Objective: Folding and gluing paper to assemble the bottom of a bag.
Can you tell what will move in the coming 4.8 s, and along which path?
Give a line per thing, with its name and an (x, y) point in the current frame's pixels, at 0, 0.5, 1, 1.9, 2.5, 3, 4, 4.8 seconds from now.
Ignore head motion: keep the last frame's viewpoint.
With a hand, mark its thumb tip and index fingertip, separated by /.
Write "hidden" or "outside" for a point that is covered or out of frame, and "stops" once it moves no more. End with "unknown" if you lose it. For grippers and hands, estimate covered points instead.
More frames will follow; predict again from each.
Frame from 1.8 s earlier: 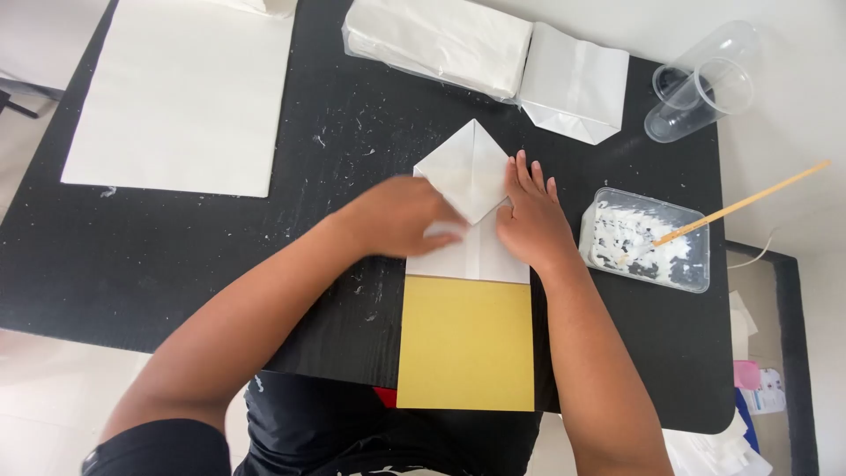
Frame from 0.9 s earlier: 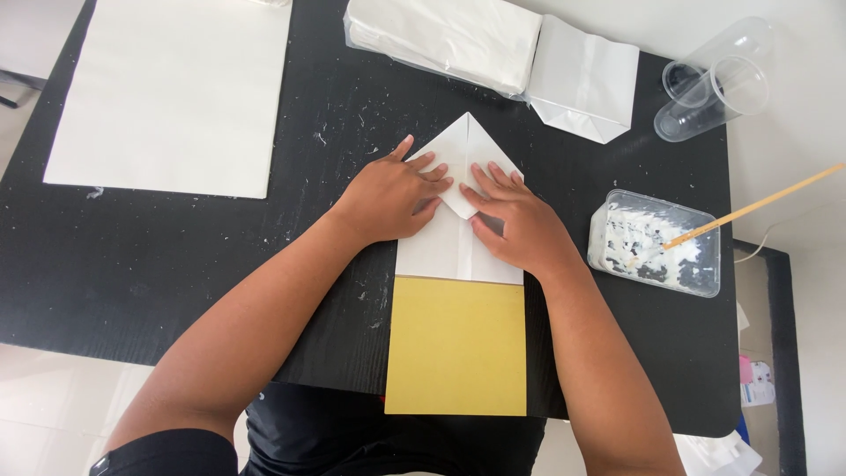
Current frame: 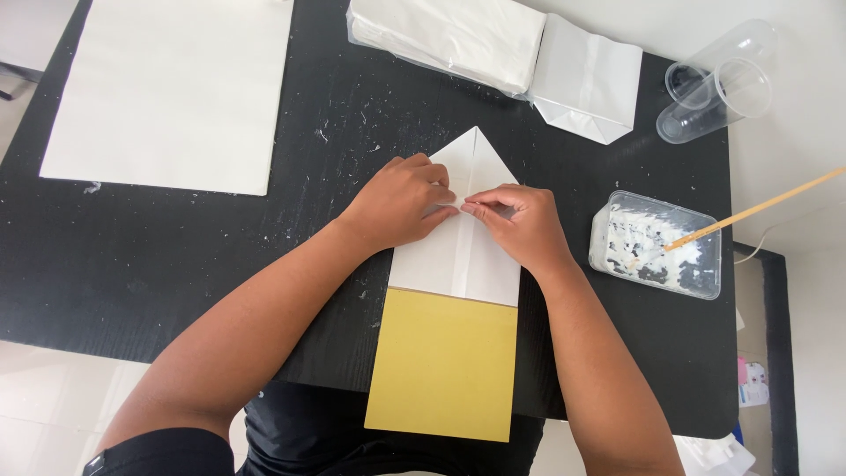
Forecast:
white paper bag with yellow card insert: (453, 283) (454, 286) (459, 284) (459, 282) (460, 295) (464, 326) (454, 332) (468, 312)
left hand: (449, 211)/(450, 200) (455, 212)/(461, 204) (453, 195)/(457, 184) (448, 195)/(436, 162) (458, 206)/(444, 152) (471, 203)/(450, 206) (452, 198)/(456, 196) (437, 178)/(445, 167)
right hand: (467, 203)/(465, 201) (465, 199)/(465, 199) (462, 175)/(468, 179) (481, 191)/(499, 169) (475, 196)/(510, 152) (456, 230)/(476, 165) (435, 231)/(458, 175) (475, 198)/(497, 147)

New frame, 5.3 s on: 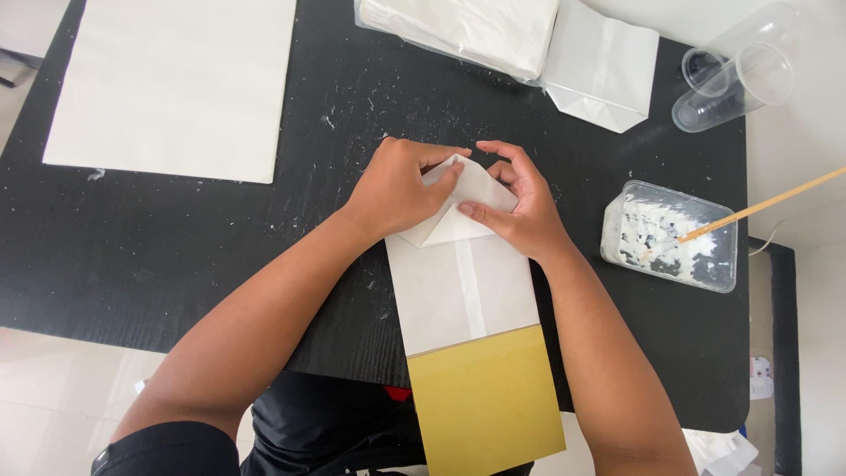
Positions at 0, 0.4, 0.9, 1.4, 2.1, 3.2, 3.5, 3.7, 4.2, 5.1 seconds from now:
left hand: (457, 169)/(465, 155) (456, 145)/(462, 148) (455, 174)/(471, 164) (454, 191)/(473, 180) (455, 181)/(475, 169) (470, 204)/(471, 160) (444, 154)/(460, 145) (476, 189)/(468, 149) (471, 205)/(474, 148) (472, 192)/(479, 146)
right hand: (462, 207)/(481, 145) (456, 211)/(475, 142) (458, 206)/(481, 136) (456, 210)/(481, 137) (481, 195)/(513, 128) (484, 191)/(515, 129) (484, 192)/(517, 128) (485, 192)/(517, 129) (510, 174)/(515, 131) (486, 193)/(508, 136)

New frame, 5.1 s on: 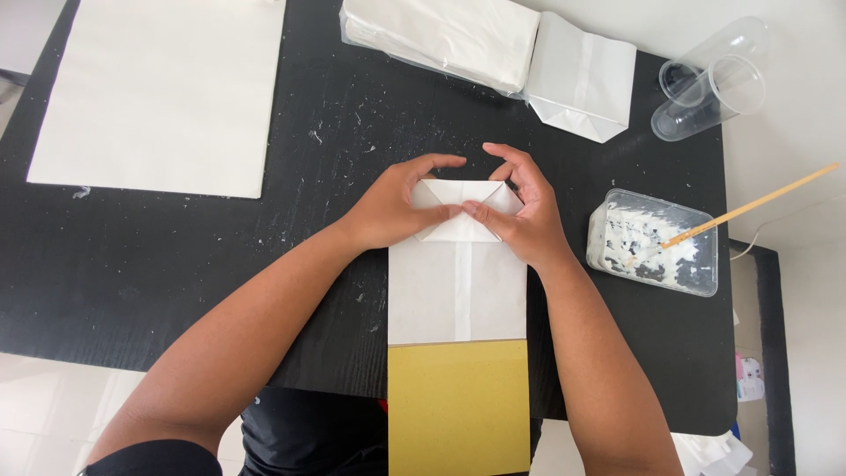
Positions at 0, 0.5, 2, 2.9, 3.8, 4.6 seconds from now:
white paper bag with yellow card insert: (459, 323) (459, 326) (464, 317) (469, 292) (468, 294) (469, 300)
long wooden glue brush: (744, 209) (744, 209) (744, 209) (777, 202) (834, 210) (805, 225)
left hand: (458, 204)/(463, 158) (456, 210)/(461, 163) (450, 261)/(439, 175) (450, 234)/(460, 181) (451, 234)/(456, 185) (459, 242)/(468, 189)
right hand: (472, 204)/(492, 148) (470, 200)/(486, 152) (530, 159)/(501, 154) (776, 190)/(771, 196) (790, 202)/(790, 207) outside

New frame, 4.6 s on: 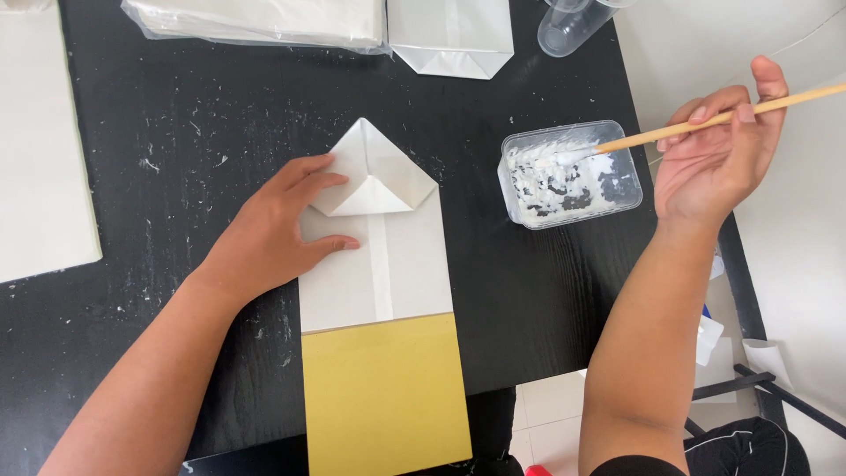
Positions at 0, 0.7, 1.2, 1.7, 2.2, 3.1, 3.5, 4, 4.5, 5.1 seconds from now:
white paper bag with yellow card insert: (378, 304) (380, 332) stops
long wooden glue brush: (701, 124) (575, 135) (526, 180) (516, 197) (526, 201) (524, 195) (524, 196) (524, 200) (522, 201) (516, 196)
left hand: (349, 244)/(343, 182) (394, 272)/(408, 237) (381, 277)/(402, 266) (395, 282)/(406, 272) (396, 282)/(405, 275) (395, 285)/(402, 280) (351, 231)/(368, 230) stops
right hand: (747, 105)/(752, 65) (595, 114)/(600, 94) (513, 170)/(523, 143) (492, 193)/(505, 162) (510, 192)/(525, 164) (502, 189)/(513, 164) (482, 200)/(495, 172) (478, 204)/(490, 177) (472, 206)/(484, 181) (470, 202)/(479, 179)

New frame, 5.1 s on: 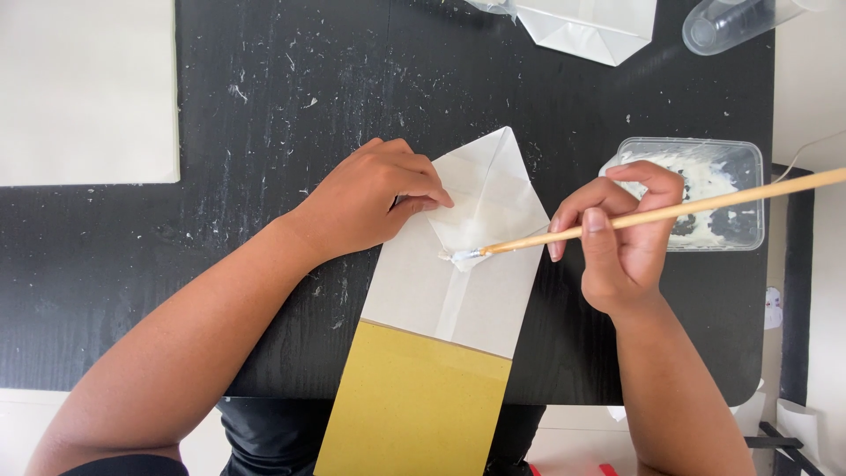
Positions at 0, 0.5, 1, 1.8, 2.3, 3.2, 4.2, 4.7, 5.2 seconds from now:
long wooden glue brush: (652, 216) (653, 206) (666, 204) (684, 218) (689, 215) (694, 226) (719, 220) (719, 233) (726, 220)
left hand: (432, 201)/(449, 209) (431, 202)/(448, 210) (414, 201)/(478, 214) (421, 214)/(474, 238) (421, 214)/(474, 237) (422, 213)/(473, 237) (419, 215)/(473, 236) (419, 212)/(473, 236) (428, 203)/(463, 214)
right hand: (590, 209)/(610, 186) (593, 197)/(616, 175) (606, 200)/(630, 175) (625, 213)/(657, 185) (618, 214)/(646, 184) (619, 219)/(649, 198) (659, 201)/(693, 187) (666, 210)/(706, 203) (702, 190)/(735, 182)

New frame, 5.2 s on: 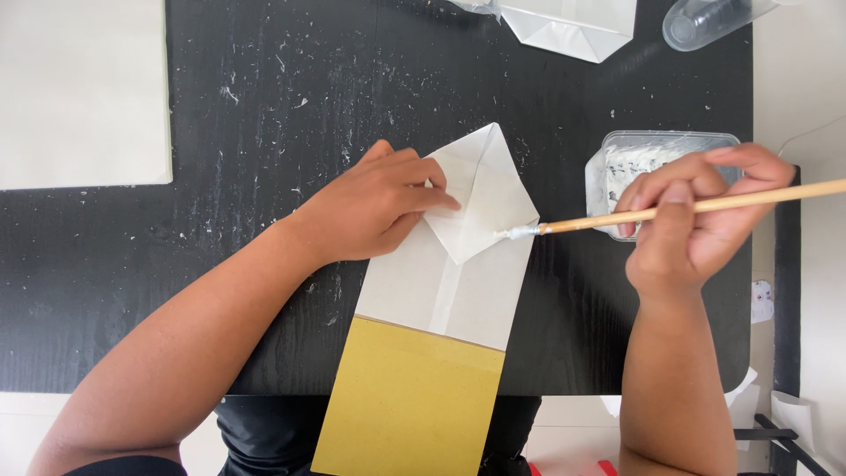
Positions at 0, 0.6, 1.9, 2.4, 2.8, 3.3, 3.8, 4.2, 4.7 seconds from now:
long wooden glue brush: (703, 205) (633, 195) (662, 178) (678, 196) (649, 233) (652, 219) (651, 190) (664, 187) (699, 186)
left hand: (419, 198)/(454, 209) (421, 187)/(443, 200) (395, 190)/(457, 219) stops
right hand: (679, 177)/(709, 168) (574, 184)/(599, 173) (610, 161)/(637, 152) (634, 172)/(665, 159) (579, 230)/(603, 206) (579, 220)/(598, 201) (596, 187)/(617, 169) (604, 190)/(622, 173) (651, 174)/(668, 162)

